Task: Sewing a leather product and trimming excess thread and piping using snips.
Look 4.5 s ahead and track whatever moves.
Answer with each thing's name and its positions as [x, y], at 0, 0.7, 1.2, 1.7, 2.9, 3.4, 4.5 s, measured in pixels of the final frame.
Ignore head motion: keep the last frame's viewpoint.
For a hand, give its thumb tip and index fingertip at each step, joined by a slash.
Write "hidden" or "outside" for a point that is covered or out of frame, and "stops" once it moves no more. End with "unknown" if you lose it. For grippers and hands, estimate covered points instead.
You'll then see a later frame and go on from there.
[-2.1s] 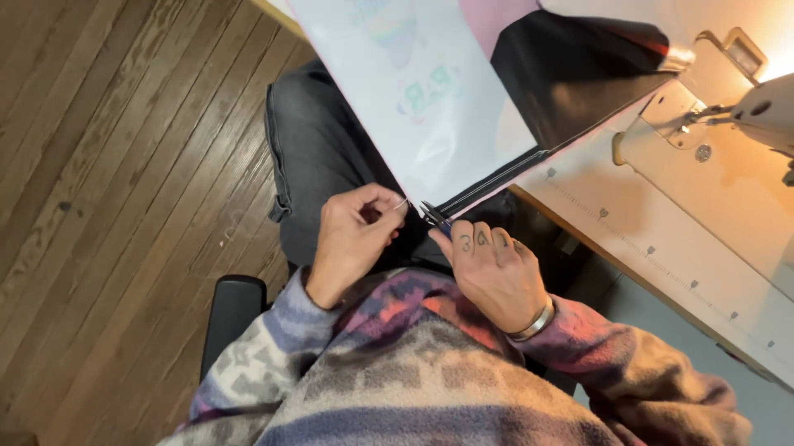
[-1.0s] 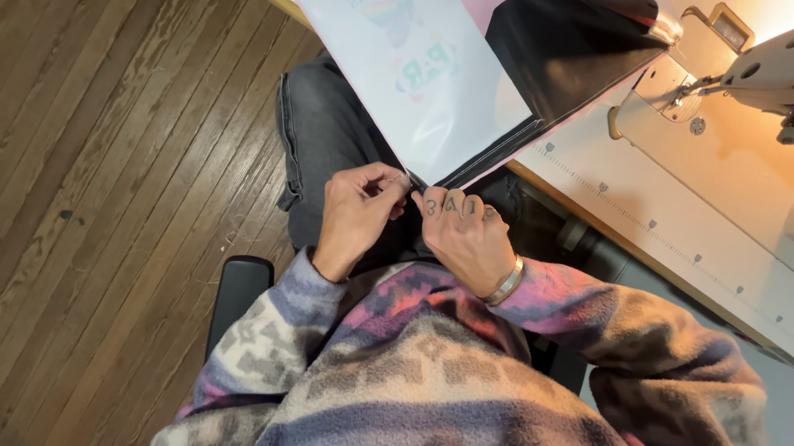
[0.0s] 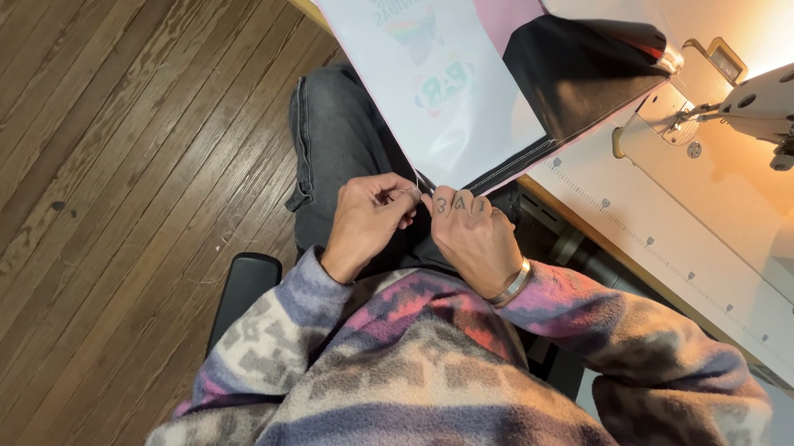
white, pink and black leather bag: [490, 62] [490, 62] [490, 62] outside outside [499, 40] [477, 29]
blue thread snips: [427, 186] [501, 229] [611, 255] [640, 262] [513, 248] [480, 199] [472, 198]
left hand: [414, 192]/[418, 197] [290, 144]/[292, 161] [275, 99]/[271, 31] outside [490, 33]/[483, 41] [415, 138]/[413, 140] [429, 158]/[432, 176]
right hand: [427, 197]/[461, 215] [495, 234]/[517, 235] [599, 248]/[603, 260] [624, 257]/[634, 269] [507, 260]/[520, 257] [494, 204]/[518, 239] [484, 195]/[501, 224]

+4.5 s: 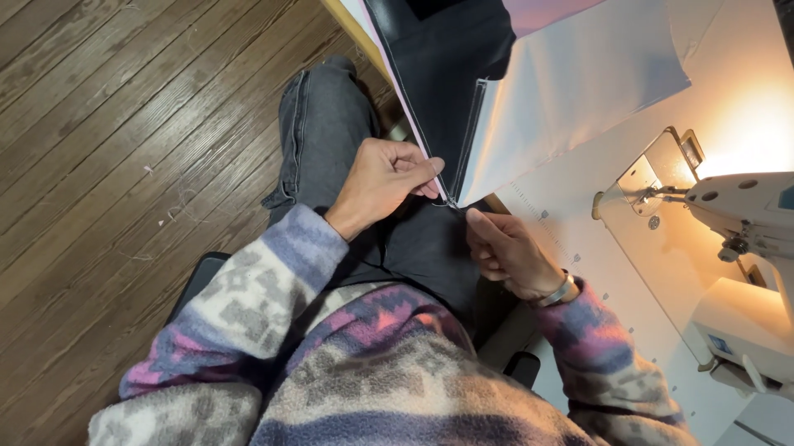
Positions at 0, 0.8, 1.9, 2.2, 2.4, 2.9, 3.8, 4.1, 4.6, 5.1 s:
white, pink and black leather bag: [521, 56] [473, 38] outside outside outside [456, 6] outside outside [586, 118] [565, 92]
blue thread snips: [465, 212] hidden [498, 333] [523, 299] [538, 250] [526, 193] [572, 289] [534, 302] [550, 312] [550, 315]
left hand: [441, 162]/[436, 180] [318, 46]/[327, 39] [511, 193]/[530, 174] [520, 150]/[509, 149] [517, 150]/[508, 153] [519, 162]/[511, 164] outside outside [368, 38]/[373, 12] [373, 20]/outside
right hand: [477, 212]/[486, 244] [534, 259]/[517, 271] [494, 335]/[508, 334] [513, 302]/[528, 295] [521, 249]/[546, 252] [523, 197]/[543, 213] [567, 295]/[567, 308] [530, 304]/[530, 305] [552, 321]/[543, 337] [546, 318]/[540, 331]

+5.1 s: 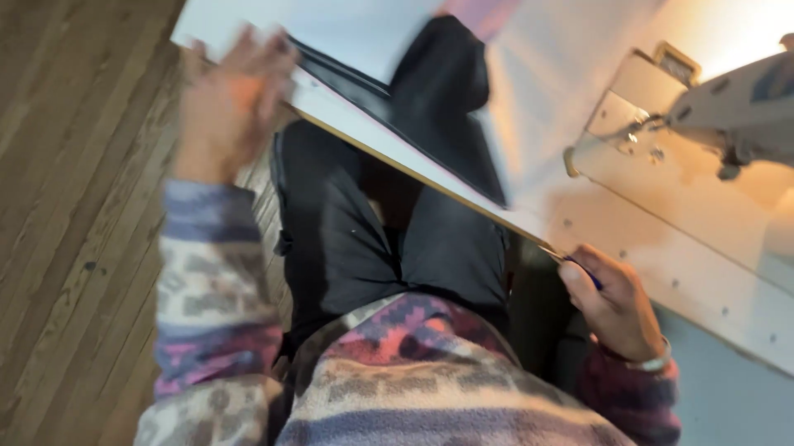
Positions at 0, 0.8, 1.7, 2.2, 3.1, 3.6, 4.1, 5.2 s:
white, pink and black leather bag: [465, 56] [444, 73] [433, 73] [433, 73] [432, 73] [427, 73] stops
blue thread snips: [573, 265] [412, 218] [403, 212] [404, 215] [403, 221] [396, 220] hidden hidden
left hand: [281, 83]/[293, 53] [387, 207]/[395, 207] [385, 204]/[386, 209] [383, 203]/[386, 209] [381, 207]/[385, 212] [380, 210]/[382, 218] [380, 213]/[381, 220] [392, 231]/[391, 238]
right hand: [569, 270]/[571, 286] [429, 222]/[431, 253] [413, 214]/[416, 244] [416, 216]/[419, 246] [418, 221]/[421, 253] [407, 221]/[409, 250] [405, 217]/[407, 247] [408, 216]/[418, 247]

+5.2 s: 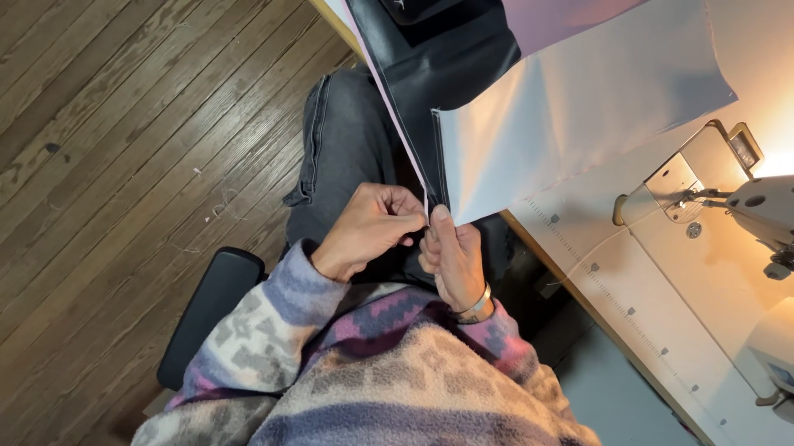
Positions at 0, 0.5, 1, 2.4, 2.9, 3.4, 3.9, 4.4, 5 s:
white, pink and black leather bag: [527, 68] [531, 66] [523, 71] [513, 82] [511, 79] [511, 76] [515, 73] [514, 67] [504, 61]
blue thread snips: hidden hidden hidden [431, 210] [426, 205] [421, 196] [418, 190] [415, 185] [409, 176]
thin pink leather strip: [426, 207] [425, 208] [425, 214] [421, 220] [419, 223] stops
left hand: [424, 218]/[420, 224] [424, 223]/[419, 233] [422, 231]/[418, 241] [414, 245]/[420, 245] [413, 247]/[418, 252] [416, 249]/[418, 253] [416, 253]/[417, 258] [421, 259]/[420, 264] [421, 263]/[423, 266]
right hand: [443, 208]/[441, 242] [442, 203]/[438, 231] [439, 200]/[436, 216] [442, 204]/[439, 237] [439, 204]/[438, 238] [435, 199]/[433, 234] [432, 195]/[434, 228] [430, 187]/[432, 224] [421, 174]/[426, 209]

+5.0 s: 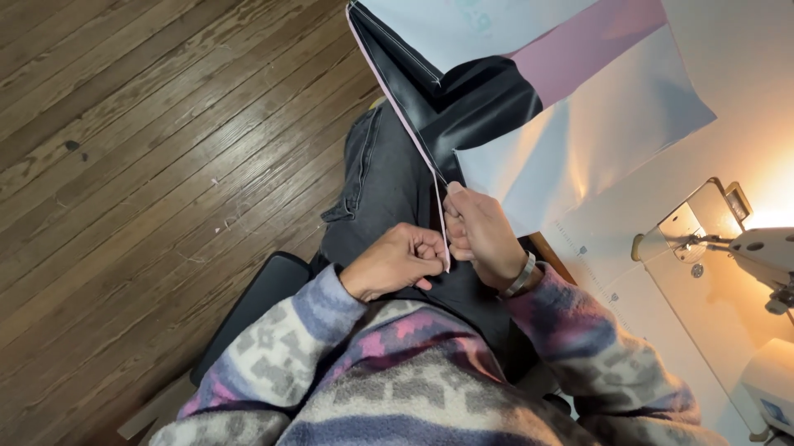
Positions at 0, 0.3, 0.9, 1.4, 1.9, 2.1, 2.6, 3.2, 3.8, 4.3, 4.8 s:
white, pink and black leather bag: [540, 93] [536, 89] [531, 80] [534, 81] [536, 81] [532, 81] [533, 82] [538, 83] [540, 81] [536, 77] [544, 77]
blue thread snips: [444, 183] [437, 173] [428, 158] [424, 148] [416, 140] [409, 133] [406, 124] [400, 108] [396, 93] [383, 75] hidden
thin pink leather strip: [442, 225] [437, 220] [433, 215] [431, 215] [428, 215] [427, 213] [428, 212] [424, 204] [423, 198] [419, 194] [419, 189]
left hand: [443, 268]/[445, 271] [442, 267]/[444, 268] [442, 268]/[444, 269] [443, 271]/[444, 271] [444, 274]/[444, 275] [443, 277]/[443, 277] [447, 282]/[445, 283] [447, 285]/[448, 287] stops
right hand: [455, 183]/[456, 215] [447, 174]/[451, 207] [437, 160]/[445, 194] [434, 150]/[446, 187] [424, 141]/[431, 177] [420, 131]/[429, 168] [416, 123]/[424, 160] [409, 108]/[414, 145] [403, 97]/[407, 131] [391, 78]/[398, 114] [390, 62]/[395, 99]

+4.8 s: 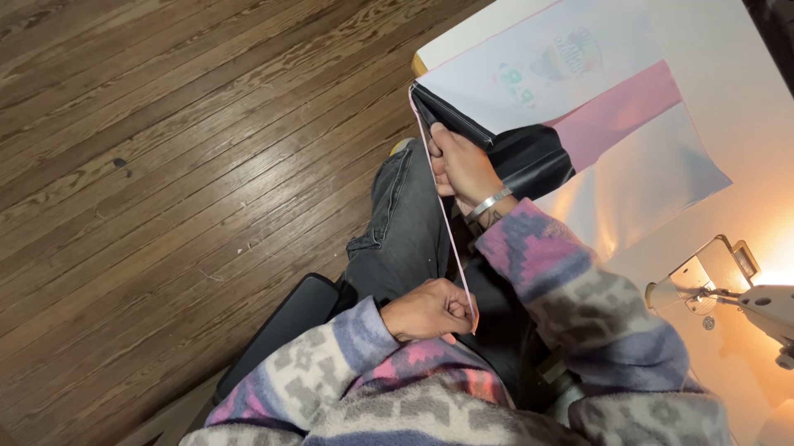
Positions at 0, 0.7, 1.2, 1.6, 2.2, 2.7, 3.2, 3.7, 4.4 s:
white, pink and black leather bag: [576, 146] [582, 149] [575, 148] [576, 151] [573, 158] [573, 158] [573, 158] [568, 151] [567, 202]
blue thread snips: hidden hidden hidden hidden hidden [645, 329] [688, 431] outside outside
thin pink leather strip: [449, 233] [444, 231] [441, 226] [442, 227] [420, 271] [89, 70] hidden hidden hidden
left hand: [466, 330]/[470, 332] [470, 335]/[470, 338] [467, 339]/[469, 340] [469, 340]/[466, 341] [459, 349]/[456, 348] [130, 151]/[126, 151] [492, 211]/[481, 210] [579, 224]/[597, 144] [554, 279]/[559, 260]
right hand: [436, 121]/[436, 152] [432, 115]/[430, 145] [427, 116]/[432, 145] [425, 113]/[431, 143] [420, 141]/[424, 174] [664, 332]/[633, 344] [694, 429]/[680, 434] outside [529, 369]/[702, 389]

